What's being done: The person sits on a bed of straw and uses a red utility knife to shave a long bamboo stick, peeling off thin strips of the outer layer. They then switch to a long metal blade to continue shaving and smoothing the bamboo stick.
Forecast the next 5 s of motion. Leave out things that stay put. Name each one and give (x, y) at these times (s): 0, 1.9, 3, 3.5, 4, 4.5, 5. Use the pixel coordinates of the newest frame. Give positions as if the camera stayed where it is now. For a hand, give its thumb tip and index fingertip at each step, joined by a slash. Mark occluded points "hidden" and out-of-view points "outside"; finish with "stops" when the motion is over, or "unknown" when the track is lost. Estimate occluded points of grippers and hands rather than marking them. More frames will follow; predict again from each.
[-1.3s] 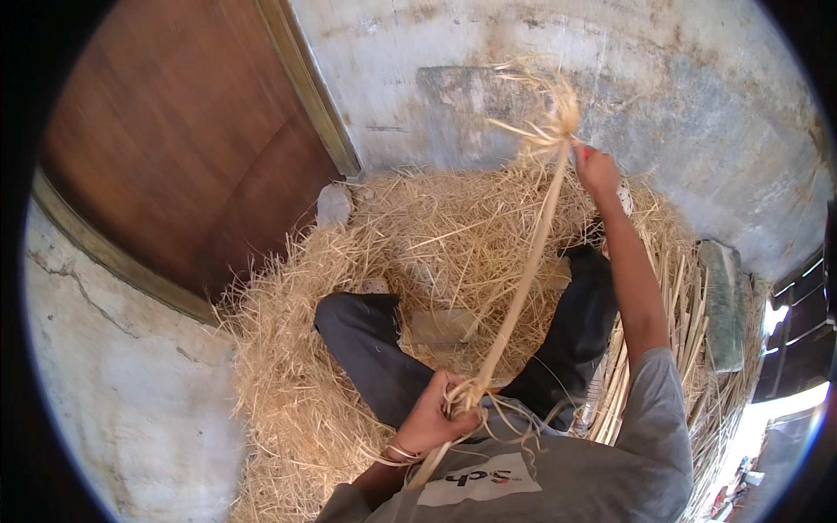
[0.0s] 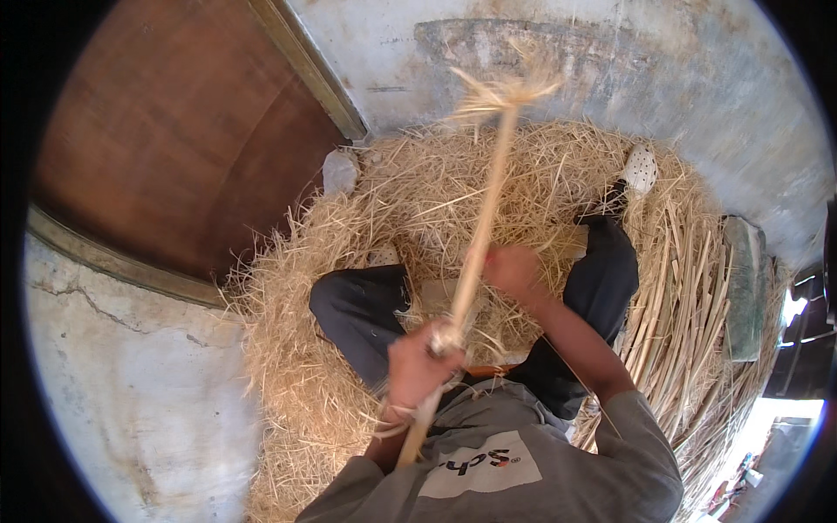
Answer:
long bamboo stick: (468, 281) (471, 291) (490, 286) (487, 301) (474, 289) (459, 261) (460, 260)
red utility knife: hidden (496, 257) (551, 151) (563, 154) (550, 176) (484, 258) (484, 249)
left hand: (461, 354)/(453, 327) (461, 357)/(451, 331) (457, 389)/(452, 365) (450, 411)/(445, 385) (455, 373)/(447, 348) (450, 325)/(439, 301) (454, 327)/(444, 304)
right hand: (473, 266)/(498, 264) (485, 260)/(494, 256) (539, 146)/(553, 155) (549, 150)/(568, 161) (546, 169)/(544, 187) (465, 272)/(491, 266) (469, 254)/(493, 247)

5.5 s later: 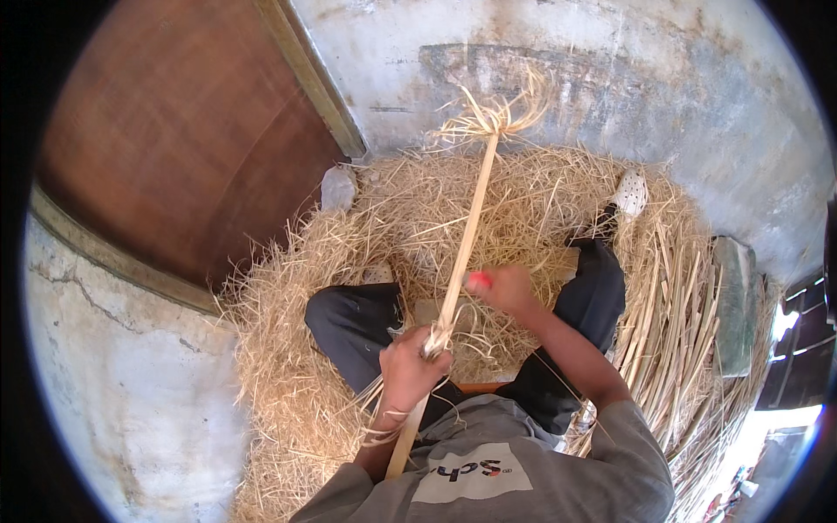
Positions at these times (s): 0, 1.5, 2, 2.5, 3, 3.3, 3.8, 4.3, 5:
long bamboo stick: (454, 288) (470, 326) (448, 299) (443, 301) (444, 311) (464, 340) (438, 298) (448, 306) (448, 300)
red utility knife: (480, 278) (533, 209) (468, 294) (457, 306) (467, 281) (513, 232) (453, 300) (459, 316) (461, 295)
left hand: (446, 354)/(436, 334) (451, 400)/(444, 375) (440, 364)/(429, 335) (434, 366)/(426, 341) (437, 369)/(432, 343) (448, 395)/(445, 367) (425, 350)/(424, 336) (437, 360)/(432, 345) (432, 349)/(431, 340)
right hand: (466, 289)/(487, 282) (523, 198)/(535, 219) (454, 300)/(477, 293) (444, 315)/(467, 303) (454, 294)/(478, 285) (492, 233)/(509, 248) (440, 312)/(465, 299) (447, 317)/(472, 318) (453, 288)/(474, 295)

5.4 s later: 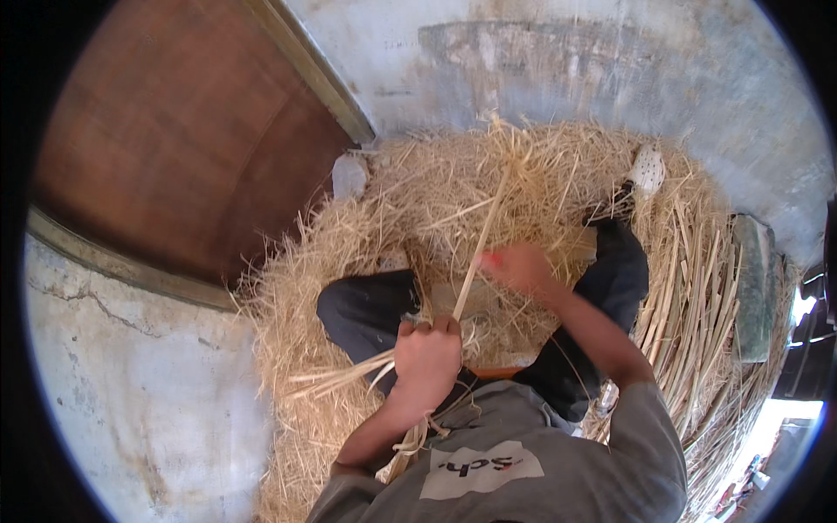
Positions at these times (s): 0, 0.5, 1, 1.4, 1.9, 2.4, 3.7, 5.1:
long bamboo stick: (466, 290) (471, 305) (441, 284) (265, 123) (339, 152) (482, 156) (476, 189) (442, 161)
red utility knife: (493, 259) (519, 222) (549, 221) (523, 245) (505, 321) (512, 327) stops
long metal blade: hidden hidden hidden hidden hidden (302, 493) (348, 494) (284, 475)
left hand: (445, 345)/(445, 332) (450, 360)/(450, 343) (432, 348)/(429, 322) (305, 176)/(281, 148) (401, 189)/(380, 188) (476, 248)/(463, 236) (376, 473)/(382, 486) (333, 468)/(329, 478)
right hand: (471, 271)/(496, 276) (505, 220)/(526, 234) (542, 212)/(560, 236) (514, 248)/(529, 255) (511, 321)/(513, 315) (415, 197)/(444, 151) (457, 191)/(465, 203) (424, 177)/(437, 191)

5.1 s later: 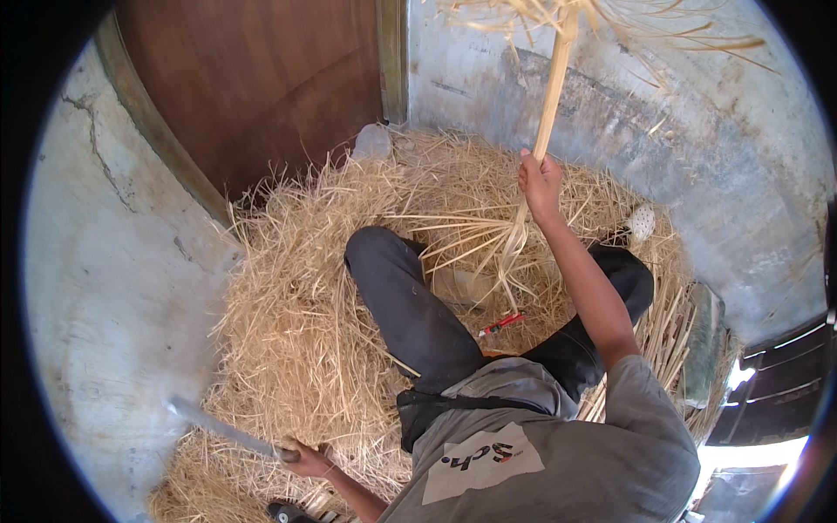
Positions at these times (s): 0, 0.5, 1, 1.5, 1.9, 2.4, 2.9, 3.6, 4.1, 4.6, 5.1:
long bamboo stick: (540, 146) (536, 132) (553, 133) (547, 143) (555, 145) (543, 140) (534, 89) (545, 93) (608, 110) stops
long metal blade: (238, 435) (452, 149) (585, 146) (619, 153) (633, 156) (631, 168) (646, 226) (576, 245) (565, 242) (569, 239) (572, 247)
left hand: (286, 439)/(275, 452) (406, 238)/(407, 230) (550, 194)/(537, 168) (565, 173)/(547, 177) (574, 186)/(561, 174) (563, 186)/(546, 175) (515, 70)/(531, 109) (533, 83)/(536, 117) (658, 357)/(687, 216) unknown
right hand: (520, 152)/(524, 167) (522, 156)/(518, 168) (562, 174)/(548, 172) (560, 173)/(535, 180) (563, 161)/(551, 173) (593, 159)/(582, 166) (558, 302)/(556, 292) (497, 320)/(499, 315) (499, 321)/(502, 320) (500, 325)/(503, 321) (505, 322)/(509, 319)

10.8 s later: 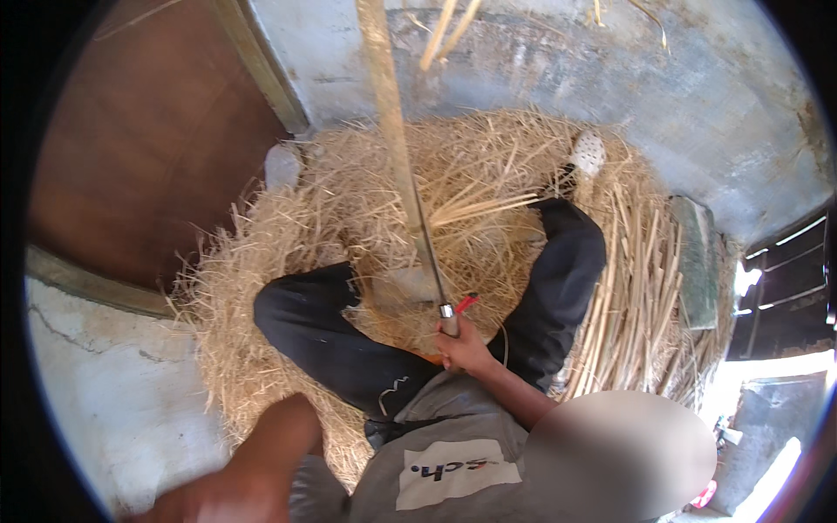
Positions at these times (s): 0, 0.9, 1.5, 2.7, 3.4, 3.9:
long bamboo stick: (391, 124) (391, 124) (391, 124) (384, 140) (380, 150) (340, 148)
long metal blade: (438, 281) (446, 274) (444, 274) (449, 249) (426, 236) (404, 251)
right hand: (437, 337)/(439, 329) (442, 333)/(446, 326) (442, 333)/(444, 327) (454, 316)/(456, 310) (441, 321)/(444, 311) (418, 307)/(421, 293)

